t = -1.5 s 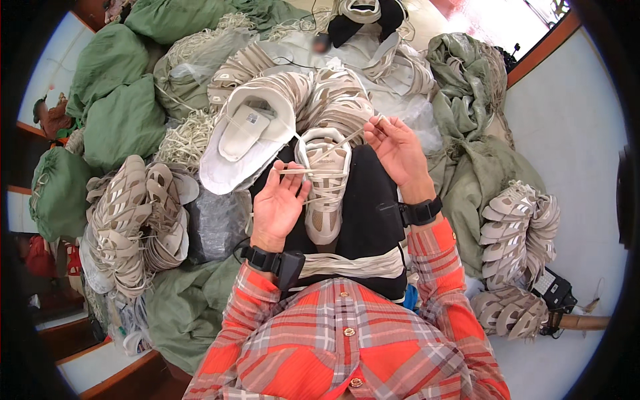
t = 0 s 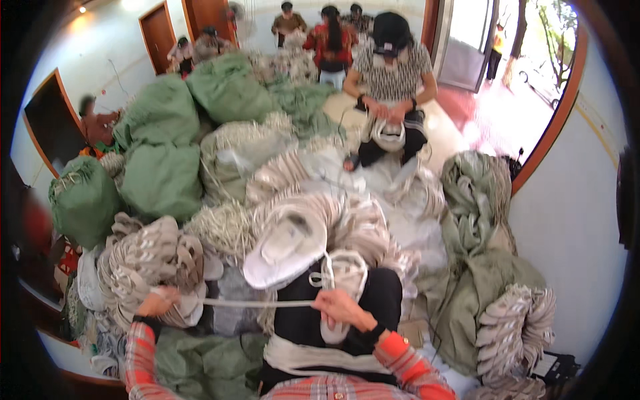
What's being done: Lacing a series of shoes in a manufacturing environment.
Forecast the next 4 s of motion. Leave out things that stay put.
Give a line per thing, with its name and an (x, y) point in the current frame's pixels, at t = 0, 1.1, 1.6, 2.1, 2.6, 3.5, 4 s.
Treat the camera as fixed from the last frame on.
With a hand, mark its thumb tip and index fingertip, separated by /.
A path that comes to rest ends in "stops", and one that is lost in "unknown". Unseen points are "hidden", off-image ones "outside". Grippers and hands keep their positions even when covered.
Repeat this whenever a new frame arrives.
cream shoelace: (255, 303) (242, 339) (317, 341) (316, 344) (321, 337) (325, 331) (402, 309)
left hand: (179, 300)/(176, 297) (229, 276)/(232, 280) (327, 304)/(324, 303) (329, 300)/(323, 302) (326, 303)/(323, 303) (337, 304)/(334, 314) (327, 306)/(328, 299)
right hand: (314, 304)/(319, 312) (292, 377)/(286, 369) (340, 308)/(340, 305) (340, 311)/(334, 299) (337, 305)/(340, 307) (367, 274)/(359, 268) (563, 304)/(568, 293)

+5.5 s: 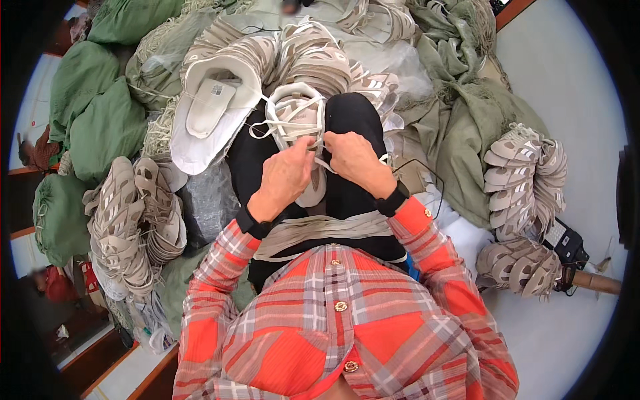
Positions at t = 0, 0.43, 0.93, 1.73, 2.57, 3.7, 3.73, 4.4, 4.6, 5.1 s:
cream shoelace: (324, 163) (321, 160) (318, 153) (301, 147) (213, 174) (289, 165) (289, 165) (252, 154) (303, 137) (407, 128)
left hand: (312, 154)/(311, 140) (308, 156)/(320, 143) (315, 138)/(312, 141) (245, 147)/(247, 151) (84, 191)/(82, 176) (281, 143)/(279, 147) (282, 142)/(280, 146) (173, 178)/(171, 158) (236, 174)/(253, 161) (312, 145)/(316, 133)
right hand: (333, 149)/(335, 148) (335, 145)/(334, 141) (330, 152)/(330, 147) (338, 147)/(349, 147) (262, 181)/(265, 177) (301, 141)/(296, 140) (301, 140)/(298, 138) (315, 100)/(312, 103) (453, 75)/(459, 74) unknown

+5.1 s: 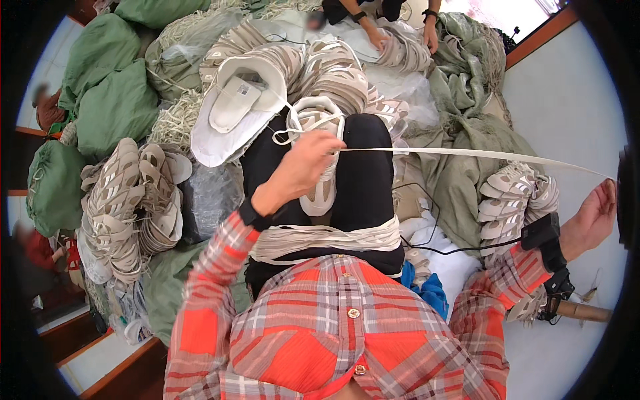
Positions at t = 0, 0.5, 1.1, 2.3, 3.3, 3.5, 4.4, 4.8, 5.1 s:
cream shoelace: (420, 151) (211, 158) (312, 157) (319, 159) (325, 148) (316, 149) (336, 161) stops
right hand: (613, 189)/(612, 193) (480, 95)/(478, 90) (353, 148)/(351, 145) (330, 158)/(337, 147) (387, 151)/(388, 150) (350, 157)/(357, 167) (351, 151)/(352, 151) (349, 155)/(347, 147) (345, 150)/(345, 141)

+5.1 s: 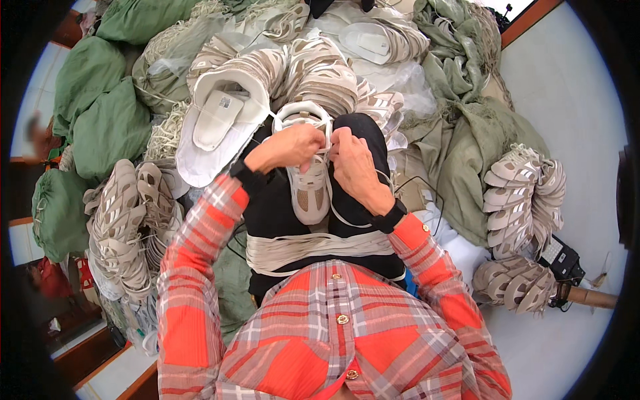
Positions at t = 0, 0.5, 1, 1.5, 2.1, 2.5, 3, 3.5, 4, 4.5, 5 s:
cream shoelace: (322, 168) (322, 159) (297, 149) (258, 218) (299, 181) (300, 179) (292, 152) (305, 145) (360, 138) (324, 166) (325, 169)
left hand: (315, 149)/(317, 153) (289, 146)/(284, 141) (133, 162)/(132, 152) (206, 167)/(210, 157) (283, 156)/(278, 155) (287, 151)/(282, 152) (259, 168)/(269, 177) (267, 167)/(273, 162) (286, 169)/(291, 157) (278, 155)/(279, 150) (316, 140)/(319, 138)
right hand: (335, 154)/(334, 145) (355, 171)/(361, 166) (349, 191)/(352, 183) (286, 208)/(288, 201) (300, 155)/(298, 142) (300, 150)/(295, 151) (336, 119)/(336, 114) (414, 79)/(409, 81) (537, 124)/(535, 117) (351, 147)/(351, 149) (339, 145)/(334, 141)

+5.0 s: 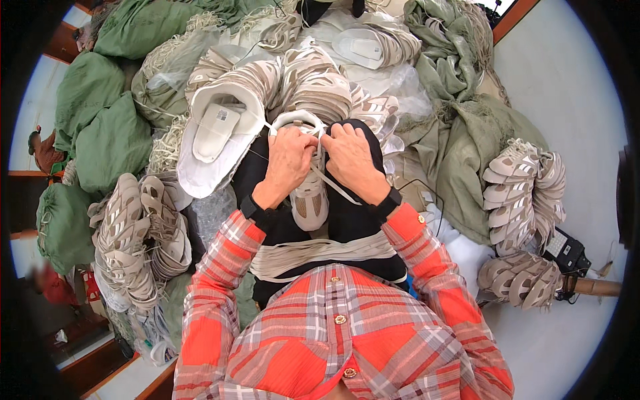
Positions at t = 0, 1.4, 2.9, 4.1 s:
beige sneaker upper: (306, 170) (298, 172) (294, 180) (276, 166)
cream shoelace: (322, 175) (292, 161) (302, 179) (247, 169)
beige sneaker upper with white lining: (218, 137) (218, 137) (218, 137) (231, 139)
left hand: (312, 147)/(314, 145) (231, 175)/(227, 176) (293, 152)/(295, 150) (213, 142)/(202, 133)
right hand: (334, 151)/(329, 147) (339, 179)/(345, 176) (303, 144)/(300, 140) (278, 145)/(271, 137)

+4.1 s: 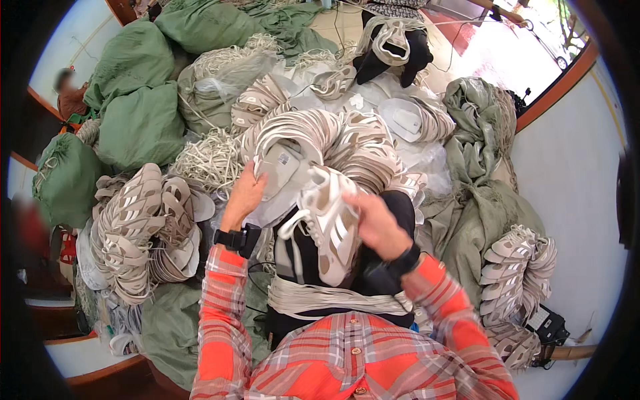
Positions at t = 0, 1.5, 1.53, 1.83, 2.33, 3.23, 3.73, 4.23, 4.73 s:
beige sneaker upper: (330, 220) (278, 178) (278, 178) (284, 174) (299, 219) (332, 230) stops
unlaced beige sneaker upper: hidden (351, 229) (351, 226) (323, 204) (339, 241) (339, 241) (339, 239) (332, 239) (327, 244)
left hand: (263, 175)/(251, 162) (327, 215)/(327, 223) (331, 216)/(333, 225) (315, 197)/(320, 201) (308, 240)/(305, 251) (347, 232)/(352, 207) (355, 218)/(354, 196) (328, 209)/(336, 185) (321, 211)/(320, 187)
right hand: (339, 202)/(331, 192) (361, 183)/(353, 171) (361, 182)/(354, 171) (355, 163)/(351, 154) (368, 197)/(361, 185) (374, 220)/(372, 215) (385, 216)/(376, 201) (344, 199)/(343, 189) (326, 197)/(326, 182)

